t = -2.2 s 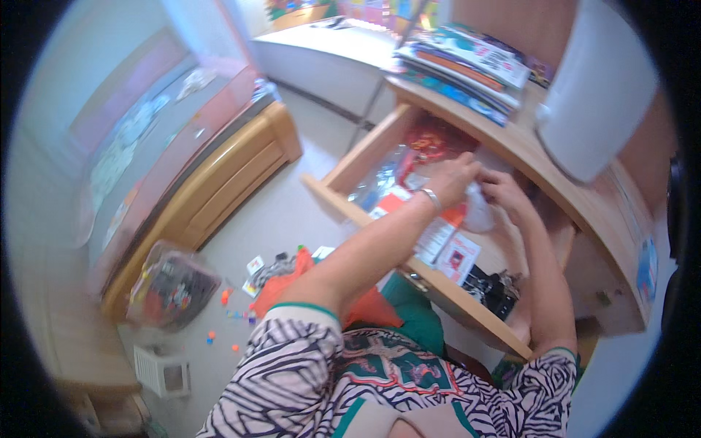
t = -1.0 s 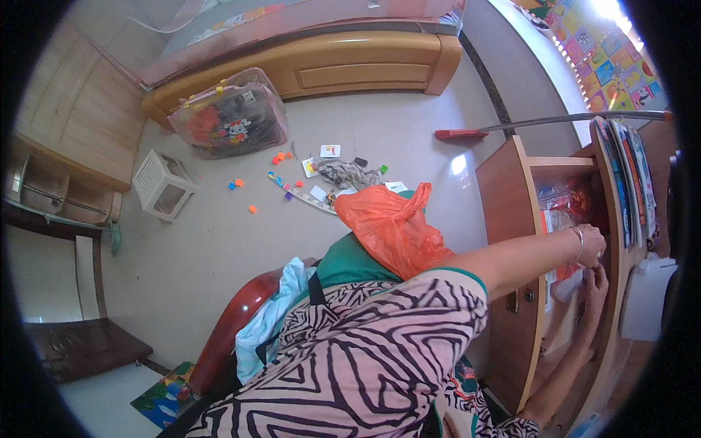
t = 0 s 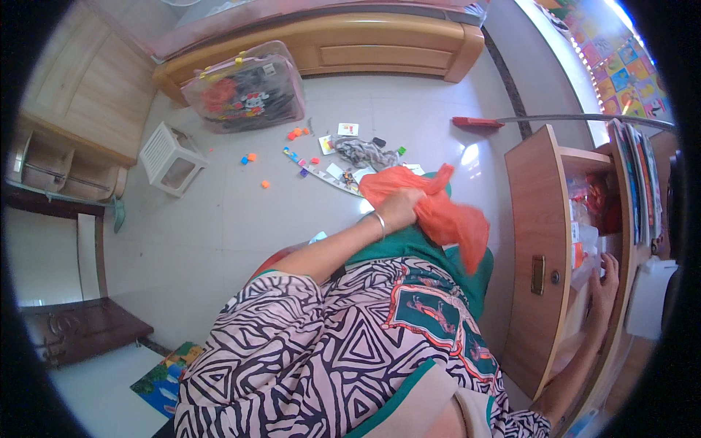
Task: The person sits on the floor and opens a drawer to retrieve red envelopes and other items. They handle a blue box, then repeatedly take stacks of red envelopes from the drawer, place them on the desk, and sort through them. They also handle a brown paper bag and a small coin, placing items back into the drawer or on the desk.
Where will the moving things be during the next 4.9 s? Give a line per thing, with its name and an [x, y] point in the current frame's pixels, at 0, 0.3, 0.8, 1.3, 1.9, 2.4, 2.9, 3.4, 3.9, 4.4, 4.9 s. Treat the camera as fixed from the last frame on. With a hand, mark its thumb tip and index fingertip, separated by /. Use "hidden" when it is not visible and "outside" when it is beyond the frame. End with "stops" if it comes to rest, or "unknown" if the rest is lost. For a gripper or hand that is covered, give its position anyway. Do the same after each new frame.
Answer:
orange plastic bag: [433, 210] [341, 131] [303, 196] [347, 200] stops
wooden drawer with medicine boxes and keys: [564, 252] [564, 252] [564, 252] [564, 252] [560, 269] [568, 269] [567, 263] [573, 269] [575, 265] [575, 265] [576, 258]
blue and white box: [581, 428] [581, 428] [581, 428] [581, 428] [581, 428] [581, 428] [581, 428] [567, 428] [566, 419] [592, 328] [591, 311]
left hand: [418, 208]/[425, 197] [304, 146]/[307, 129] [301, 181]/[294, 170] [465, 214]/[477, 192] [526, 243]/[538, 171] [555, 236]/[573, 174] [572, 235]/[600, 191] [559, 308]/[568, 284] [562, 309]/[571, 287] [556, 310]/[564, 291] [601, 254]/[593, 262]
right hand: [598, 270]/[604, 256] [606, 299]/[610, 289] [592, 346]/[597, 338] [553, 397]/[560, 390] [525, 333]/[535, 336] [558, 331]/[567, 332] unknown

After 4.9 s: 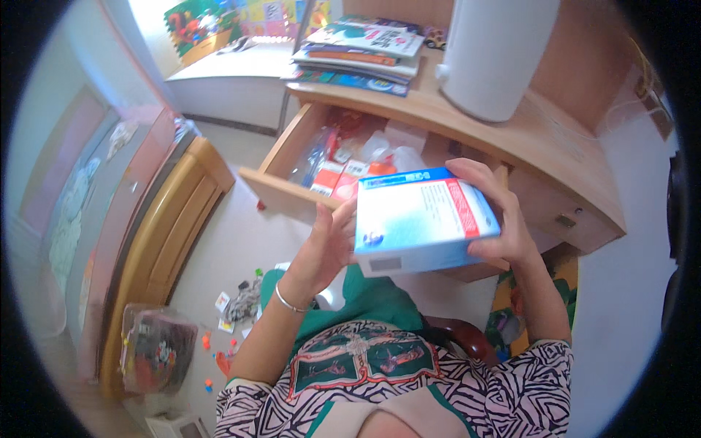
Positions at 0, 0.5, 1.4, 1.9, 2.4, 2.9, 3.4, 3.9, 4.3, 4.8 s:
blue and white box: [423, 220] [344, 291] [337, 311] [300, 276] [318, 314] [318, 322] [311, 322] [313, 294] [281, 278] [298, 289]
left hand: [337, 208]/[369, 195] [276, 267]/[312, 266] [277, 295]/[317, 296] [280, 294]/[290, 269] [285, 295]/[320, 290] [293, 296]/[329, 302] [293, 291]/[325, 302] [275, 280]/[315, 272] [253, 284]/[293, 263] [229, 293]/[283, 267]
right hand: [467, 257]/[454, 169] [383, 296]/[367, 246] [364, 284]/[348, 277] [350, 276]/[326, 272] [300, 312]/[307, 258] [306, 280]/[299, 271] [311, 289]/[301, 272] [314, 275]/[309, 243] [299, 333]/[299, 269] [340, 304]/[314, 270]

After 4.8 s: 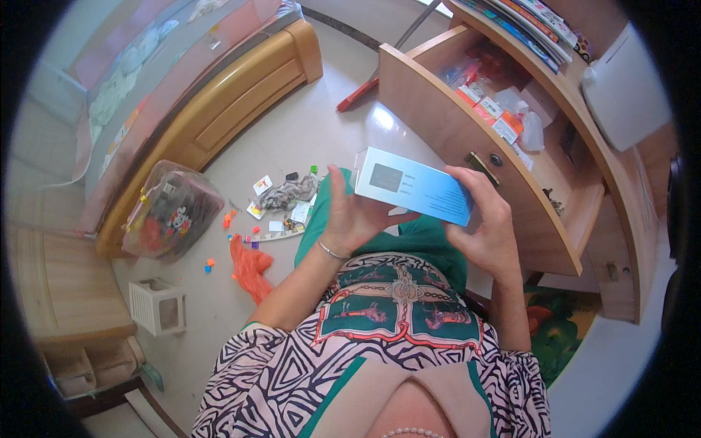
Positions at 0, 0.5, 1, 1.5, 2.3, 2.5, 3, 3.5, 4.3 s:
blue and white box: [414, 187] [415, 192] [413, 193] [414, 195] [412, 198] stops
left hand: [324, 163]/[396, 160] [335, 163]/[400, 158] [336, 166]/[399, 159] [337, 168]/[397, 161] stops

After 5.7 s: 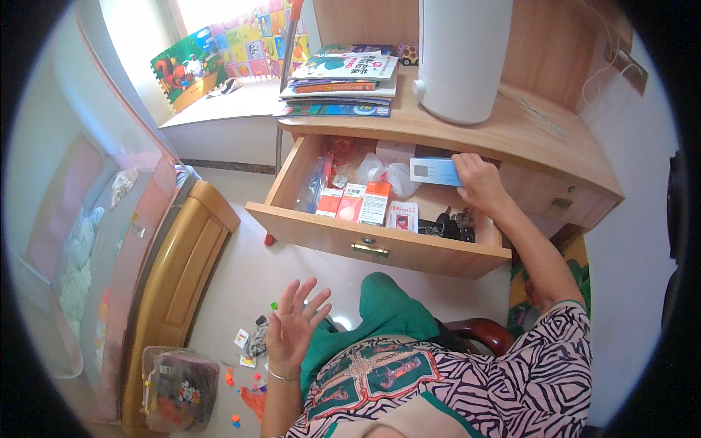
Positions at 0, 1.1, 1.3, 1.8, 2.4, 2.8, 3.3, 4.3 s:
wooden drawer with medicine boxes and keys: [386, 206] [384, 204] [382, 204] [391, 199] [400, 165] stops
wooden drawer with red envelopes: [553, 201] [553, 201] [553, 201] [553, 201] [553, 201] [544, 203] [547, 213] [554, 248]
left hand: [267, 313]/[297, 279] [359, 273]/[325, 232] [365, 268]/[332, 226] [364, 243]/[342, 197] [355, 206]/[342, 170] [305, 325]/[302, 307] [335, 327]/[329, 314] [348, 328]/[342, 315]
right hand: [464, 183]/[460, 164] [426, 276]/[423, 263] [419, 269]/[416, 263] [429, 233]/[421, 222] [443, 179]/[443, 164] [564, 202]/[555, 207] [576, 215]/[572, 214] [589, 292]/[582, 298]

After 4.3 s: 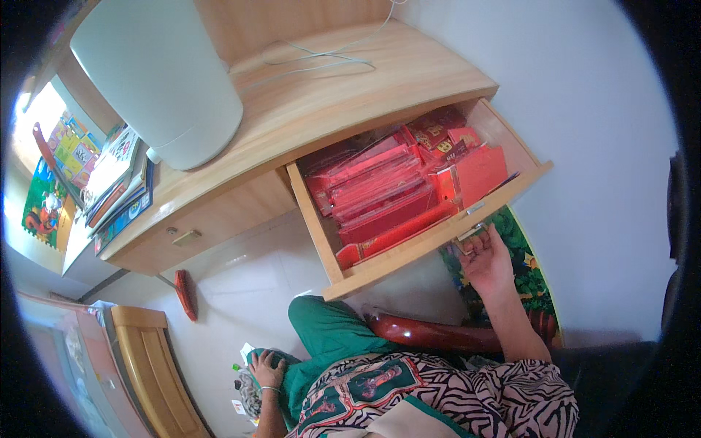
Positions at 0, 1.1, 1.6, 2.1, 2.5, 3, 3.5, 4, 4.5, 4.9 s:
stack of red envelopes: [372, 181] [372, 181] [372, 181] [372, 181] [372, 181] [369, 189] [384, 230] [380, 230] stops
right hand: [493, 222]/[485, 235] [484, 227]/[479, 247] [486, 228]/[475, 238] [486, 217]/[493, 187] [408, 225]/[388, 195] [376, 196]/[363, 154] [404, 238]/[389, 193] [402, 242]/[391, 199] [399, 245]/[391, 202] [401, 252]/[390, 199]

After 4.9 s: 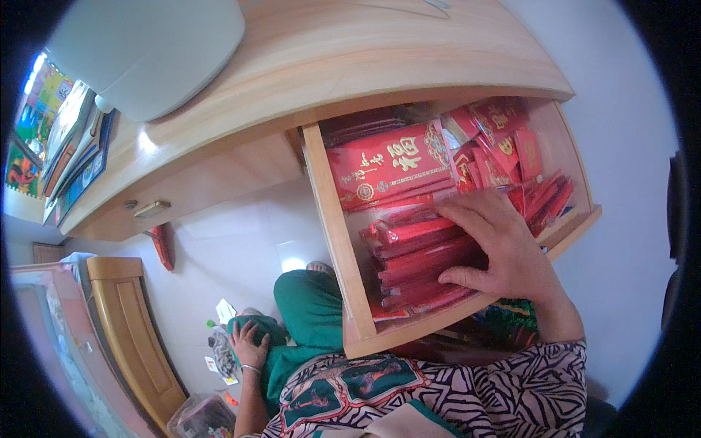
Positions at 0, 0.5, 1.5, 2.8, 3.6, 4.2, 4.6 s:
stack of red envelopes: [416, 241] [406, 192] [401, 176] [409, 190] [401, 176] [445, 144] [507, 21]
right hand: [446, 278]/[448, 207] [420, 218]/[409, 141] [411, 197]/[397, 126] [415, 216]/[391, 147] [425, 204]/[401, 130] [464, 169]/[462, 115] [504, 6]/outside

